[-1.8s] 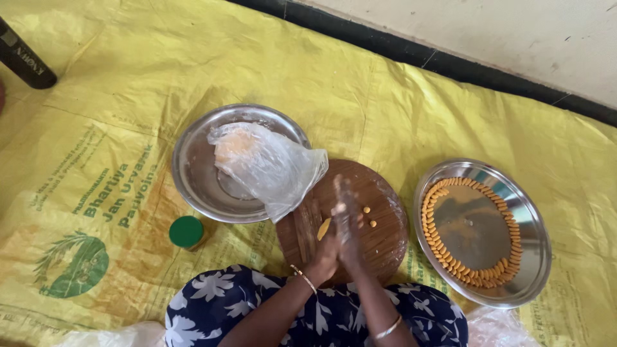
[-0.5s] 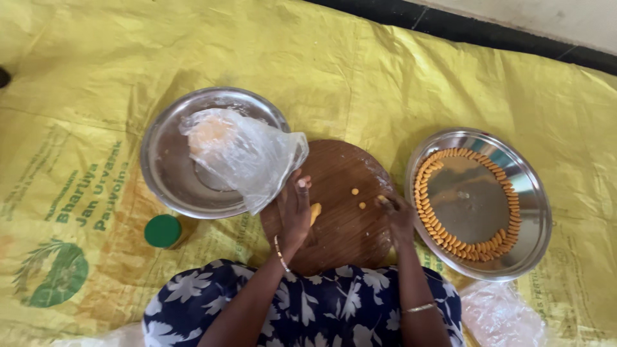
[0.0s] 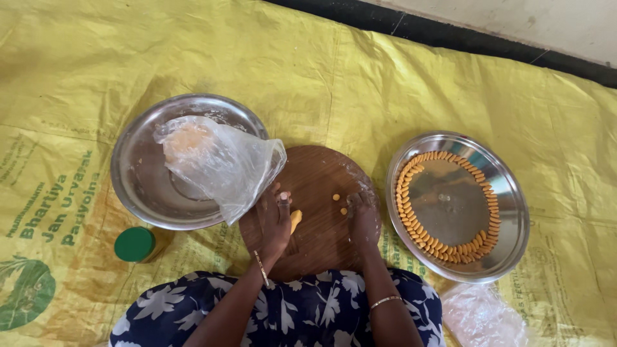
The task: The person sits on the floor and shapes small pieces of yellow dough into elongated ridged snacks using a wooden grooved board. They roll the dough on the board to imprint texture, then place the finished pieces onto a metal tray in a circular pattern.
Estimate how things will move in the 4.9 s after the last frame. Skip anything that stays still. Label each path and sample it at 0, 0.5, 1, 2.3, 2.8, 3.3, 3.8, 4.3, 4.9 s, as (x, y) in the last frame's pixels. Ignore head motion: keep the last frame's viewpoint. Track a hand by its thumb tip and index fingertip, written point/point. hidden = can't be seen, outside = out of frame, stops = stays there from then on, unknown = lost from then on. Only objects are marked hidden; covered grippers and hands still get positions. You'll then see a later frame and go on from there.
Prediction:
yellow dough lump: (295, 220) (295, 220) (301, 214) (316, 217) (320, 221) (307, 217) (312, 221) (300, 216) (309, 218)
left hand: (284, 196)/(279, 185) (284, 195)/(280, 184) (303, 219)/(295, 204) (319, 222)/(324, 216) (320, 211)/(316, 221) (317, 216)/(315, 213) (325, 226)/(320, 220) (316, 218)/(305, 218) (321, 224)/(319, 220)
right hand: (352, 205)/(350, 199) (358, 205)/(354, 195) (319, 224)/(315, 201) (332, 224)/(324, 206) (328, 224)/(329, 213) (319, 223)/(318, 213) (329, 223)/(331, 218) (313, 229)/(312, 219) (321, 223)/(318, 230)

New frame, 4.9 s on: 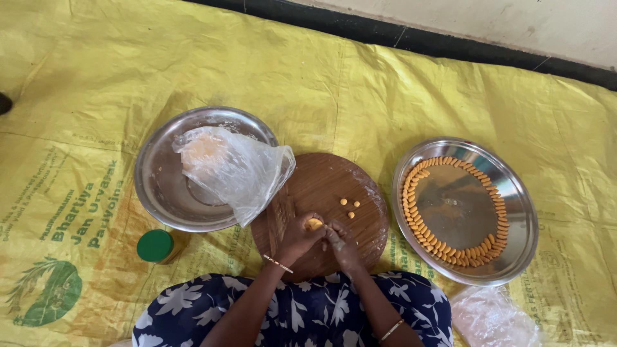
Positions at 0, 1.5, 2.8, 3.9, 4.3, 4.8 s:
left hand: (325, 229)/(323, 225) (336, 234)/(333, 208) (386, 250)/(371, 220) (384, 238)/(371, 206) (375, 234)/(364, 201) (386, 230)/(379, 198)
right hand: (326, 228)/(322, 235) (355, 213)/(327, 208) (379, 210)/(351, 192) (381, 213)/(351, 191) (389, 208)/(358, 191) (391, 210)/(357, 191)

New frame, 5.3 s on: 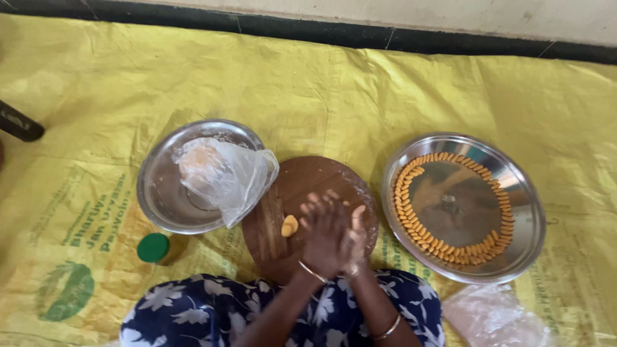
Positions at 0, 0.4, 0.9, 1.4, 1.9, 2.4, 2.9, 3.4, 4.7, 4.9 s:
yellow dough lump: (289, 226) (289, 226) (289, 226) (289, 226) (289, 226) (289, 226) (289, 226) (289, 226) (290, 220) (276, 209)
left hand: (355, 232)/(343, 198) (342, 217)/(329, 183) (358, 218)/(350, 186) (356, 219)/(351, 183) (355, 223)/(350, 192) (346, 237)/(344, 221) (358, 233)/(352, 195) (284, 197)/(279, 179) (288, 228)/(292, 211) (274, 205)/(277, 202)
right hand: (366, 207)/(327, 192) (360, 211)/(321, 205) (370, 210)/(324, 202) (374, 207)/(328, 196) (373, 200)/(339, 189) (365, 203)/(326, 189) (364, 204)/(338, 187) (318, 221)/(311, 210) (322, 214)/(322, 209) (311, 219)/(303, 221)

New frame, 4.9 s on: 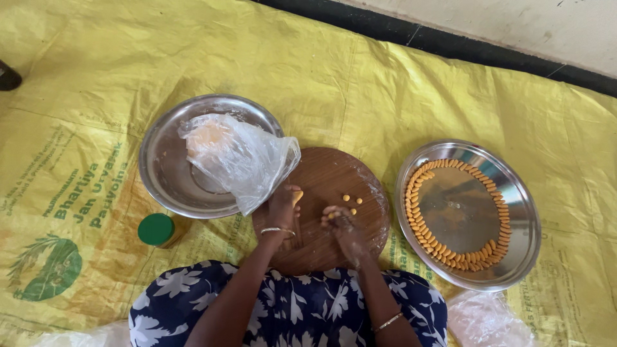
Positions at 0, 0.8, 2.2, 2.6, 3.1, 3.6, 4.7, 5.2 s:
small grooved wooden board: (292, 227) (309, 203) (306, 203) (308, 202) (311, 193) (306, 201) (312, 207) (307, 201)
small yellow dough piece: hidden hidden hidden (345, 194) (336, 198) (326, 200) (336, 197) (318, 203)
left hand: (296, 193)/(297, 189) (292, 212)/(283, 198) (292, 180)/(294, 166) (289, 182)/(290, 171) (292, 177)/(299, 169) (304, 196)/(305, 182) stops
right hand: (337, 212)/(328, 213) (314, 226)/(324, 205) (317, 234)/(336, 203) (344, 194)/(344, 193) (339, 202)/(337, 194) (328, 205)/(327, 197) (338, 203)/(337, 194) (320, 209)/(320, 202)

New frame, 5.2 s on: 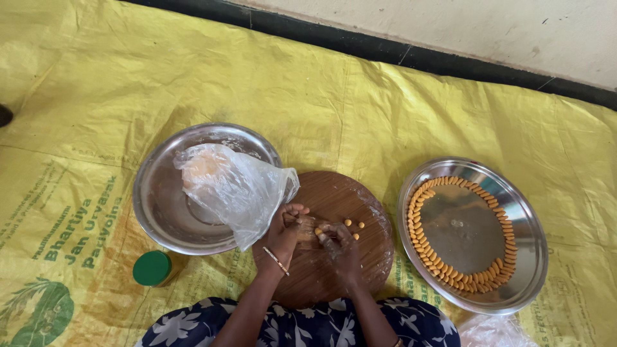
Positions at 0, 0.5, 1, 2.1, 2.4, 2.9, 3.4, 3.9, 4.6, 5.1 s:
right hand: (321, 237)/(320, 230) (316, 233)/(318, 228) (319, 232)/(319, 227) (314, 231)/(316, 227) (313, 230)/(316, 230) (313, 230)/(332, 218) (314, 230)/(330, 222) (317, 230)/(333, 224) (323, 228)/(331, 222) (331, 227)/(329, 226)

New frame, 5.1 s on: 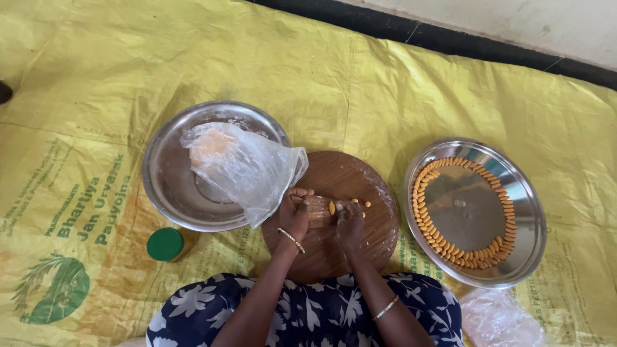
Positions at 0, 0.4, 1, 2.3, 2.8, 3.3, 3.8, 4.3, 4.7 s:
small yellow dough piece: (367, 204) (367, 204) (367, 204) (367, 204) (348, 209) (325, 215) stops
small yellow dough piece: (332, 207) (331, 204) (336, 203) (362, 201) stops
right hand: (340, 205)/(338, 204) (334, 209)/(336, 205) (338, 208)/(338, 206) (378, 202)/(378, 193) (368, 209)/(368, 198) (325, 216)/(324, 206) (321, 212)/(324, 212) (325, 210)/(334, 202) (327, 211)/(337, 205)

